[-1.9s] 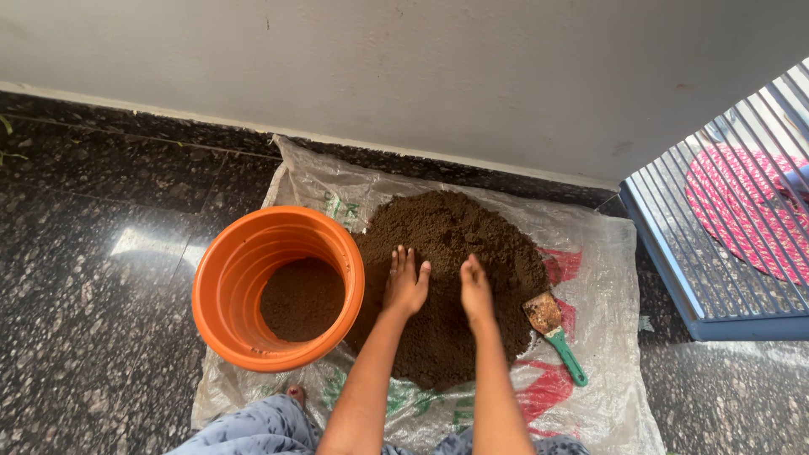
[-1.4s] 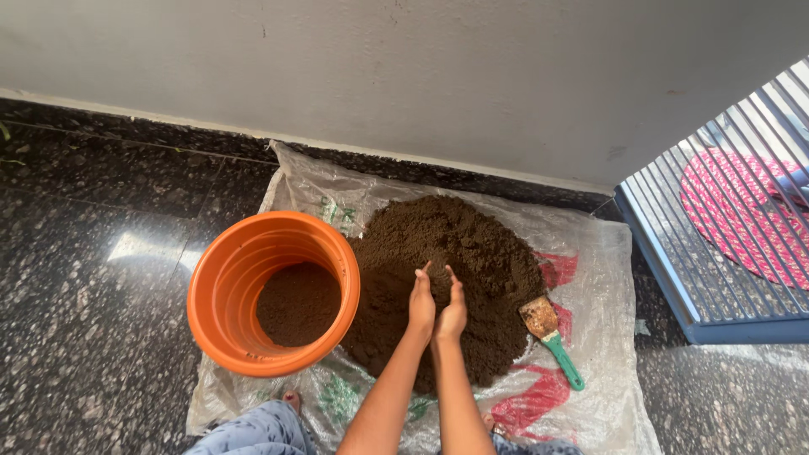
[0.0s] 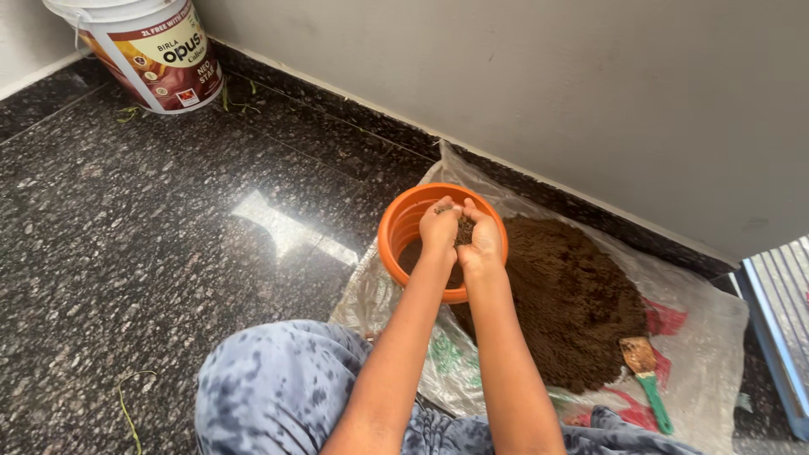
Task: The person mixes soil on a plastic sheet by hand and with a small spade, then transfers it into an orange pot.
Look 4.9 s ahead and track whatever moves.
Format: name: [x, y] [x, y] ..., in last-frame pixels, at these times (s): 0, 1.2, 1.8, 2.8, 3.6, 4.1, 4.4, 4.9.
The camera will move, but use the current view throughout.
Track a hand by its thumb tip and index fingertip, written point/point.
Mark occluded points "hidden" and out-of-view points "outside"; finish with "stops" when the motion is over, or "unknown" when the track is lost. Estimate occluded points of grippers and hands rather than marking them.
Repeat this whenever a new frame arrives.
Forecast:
left hand: [457, 206]/[452, 195] [440, 215]/[444, 214] [438, 218]/[437, 228] [446, 221]/[450, 224] [449, 227]/[453, 226] [443, 223]/[449, 218] [450, 216]/[452, 210] [437, 218]/[438, 198]
right hand: [469, 206]/[466, 199] [453, 200]/[449, 198] [451, 224]/[449, 217] [463, 226]/[457, 218] [461, 213]/[456, 222] [464, 224]/[462, 215] stops

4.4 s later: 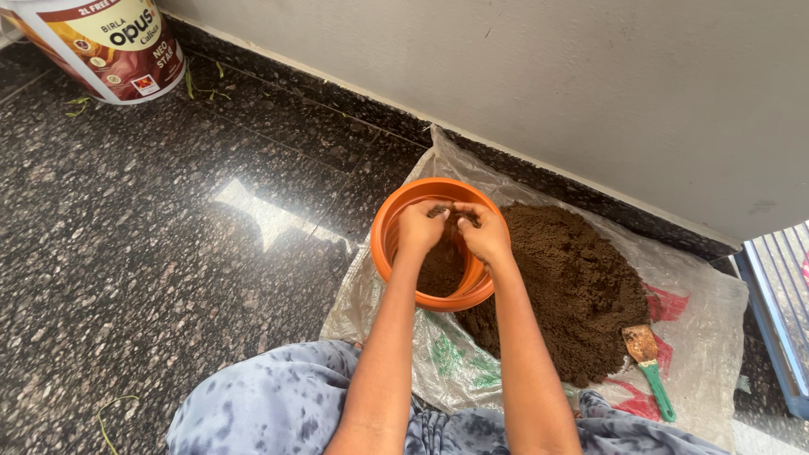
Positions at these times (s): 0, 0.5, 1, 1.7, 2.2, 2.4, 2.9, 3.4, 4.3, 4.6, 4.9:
pile of brown soil: [562, 291] [562, 291] [562, 291] [555, 293] [560, 287] [556, 289] [552, 290] [555, 288] [579, 287] [584, 288] [577, 286]
left hand: [445, 215]/[447, 207] [430, 217]/[431, 195] [508, 212]/[483, 192] [542, 314]/[520, 293] [522, 294]/[509, 266] [510, 325]/[491, 265] [486, 296]/[483, 273] [520, 301]/[525, 281] [573, 273]/[584, 256] [572, 272]/[586, 258] [573, 276]/[580, 268]
right hand: [460, 221]/[456, 208] [465, 226]/[461, 213] [532, 224]/[551, 207] [536, 388]/[569, 379] [558, 302]/[572, 296] [578, 338]/[611, 333] [549, 331]/[587, 314] [541, 321]/[565, 301] [603, 293]/[601, 259] [604, 269]/[606, 261] [582, 288]/[581, 276]

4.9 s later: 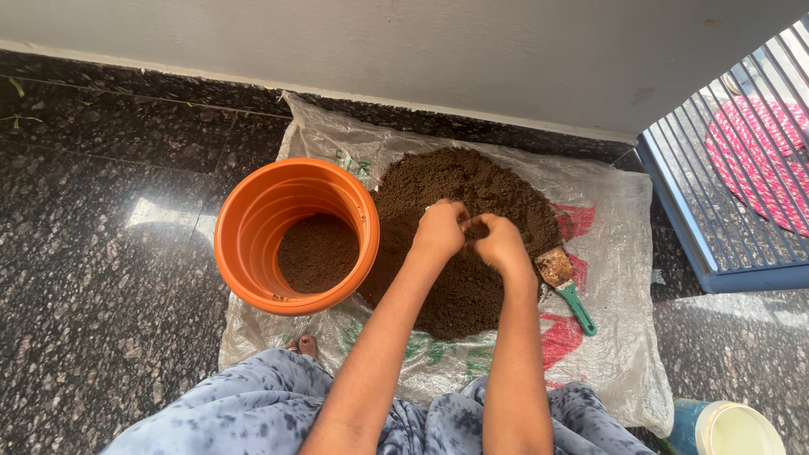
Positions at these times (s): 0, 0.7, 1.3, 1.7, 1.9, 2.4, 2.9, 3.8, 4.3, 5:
left hand: [457, 230]/[463, 220] [417, 295]/[430, 234] [431, 244]/[440, 219] [431, 232]/[434, 212] [441, 219]/[430, 206] [440, 216]/[440, 216] [454, 197]/[472, 197] [335, 163]/[346, 156] [279, 183]/[277, 175] [282, 189]/[287, 178]
right hand: [469, 241]/[467, 227] [442, 305]/[484, 255] [469, 247]/[467, 213] [469, 234]/[477, 210] [482, 225]/[485, 216] [471, 234]/[460, 226] [518, 226]/[506, 207] [398, 169]/[380, 161] [340, 185]/[329, 178] [332, 194]/[331, 188]

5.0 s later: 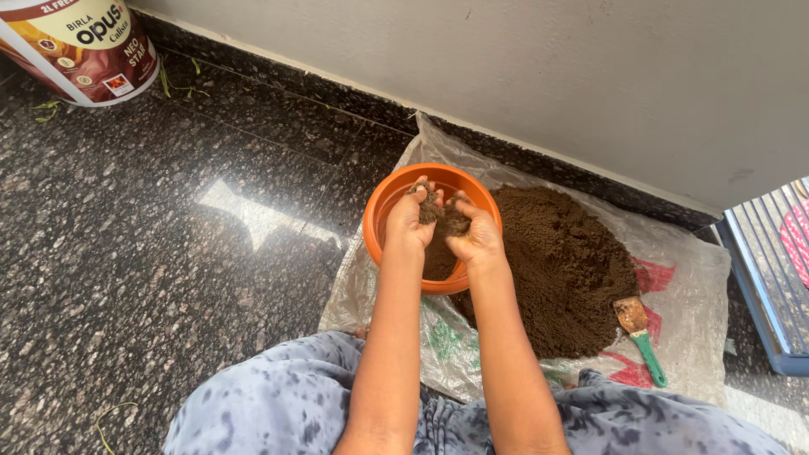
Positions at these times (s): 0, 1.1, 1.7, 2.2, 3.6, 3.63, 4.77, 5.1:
left hand: [421, 185]/[426, 177] [409, 194]/[422, 199] [406, 197]/[411, 204] [393, 196]/[400, 211] [426, 217]/[427, 225] [429, 219]/[429, 223] [539, 255]/[522, 247] [518, 254]/[511, 248]
right hand: [461, 198]/[460, 193] [456, 221]/[454, 192] [429, 251]/[423, 244] [429, 239]/[430, 215] [437, 240]/[440, 226] [441, 233]/[444, 222] [578, 269]/[557, 266] [557, 279]/[543, 268]

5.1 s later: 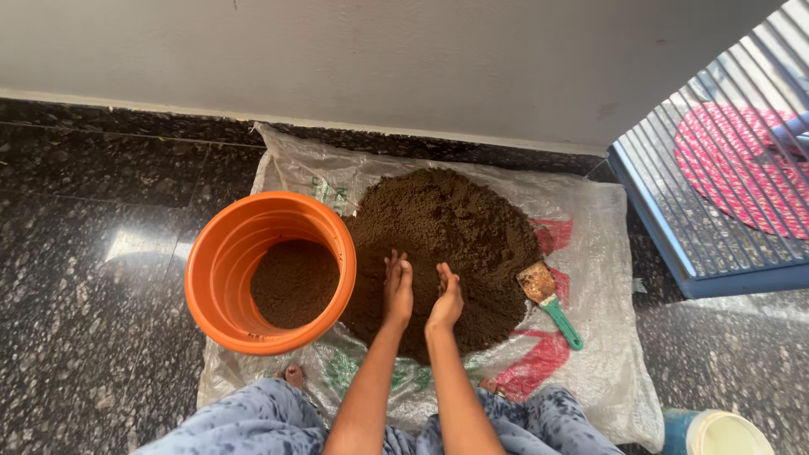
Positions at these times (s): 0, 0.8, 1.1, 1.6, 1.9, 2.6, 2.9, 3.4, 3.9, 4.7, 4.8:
pile of brown soil: [440, 258] [433, 265] [425, 270] [407, 295] [407, 295] [407, 295] [407, 295] [434, 263] [446, 265] [440, 271] [443, 264]
left hand: [407, 261]/[405, 252] [390, 237]/[419, 237] [348, 220]/[373, 218] [272, 241]/[274, 224] [265, 244]/[271, 241] [269, 208]/[257, 204] [291, 190]/[317, 209] [411, 307]/[385, 273] [380, 306]/[381, 306] [392, 222]/[395, 238] [386, 235]/[403, 250]
right hand: [458, 274]/[445, 263] [461, 253]/[452, 243] [429, 221]/[419, 220] [296, 239]/[293, 213] [283, 244]/[275, 235] [273, 287]/[248, 235] [348, 258]/[360, 235] [436, 345]/[469, 297] [456, 330]/[468, 310] [447, 320]/[464, 322] [449, 367]/[462, 374]

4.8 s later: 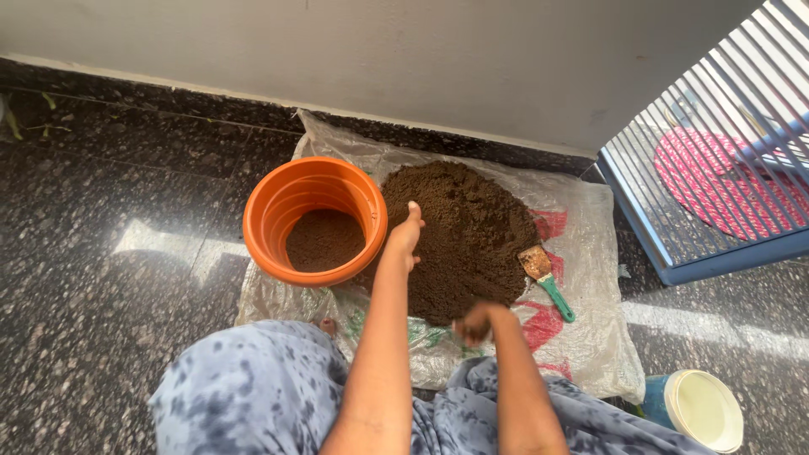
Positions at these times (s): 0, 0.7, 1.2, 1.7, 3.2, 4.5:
left hand: [413, 202]/[423, 222] [414, 222]/[407, 241] [421, 237]/[408, 237] [418, 222]/[413, 219] [426, 190]/[436, 179] [419, 203]/[429, 200]
right hand: [456, 329]/[466, 338] [422, 283]/[418, 291] [426, 264]/[422, 268] [480, 207]/[488, 202] [478, 204]/[469, 194] [475, 198]/[472, 203]

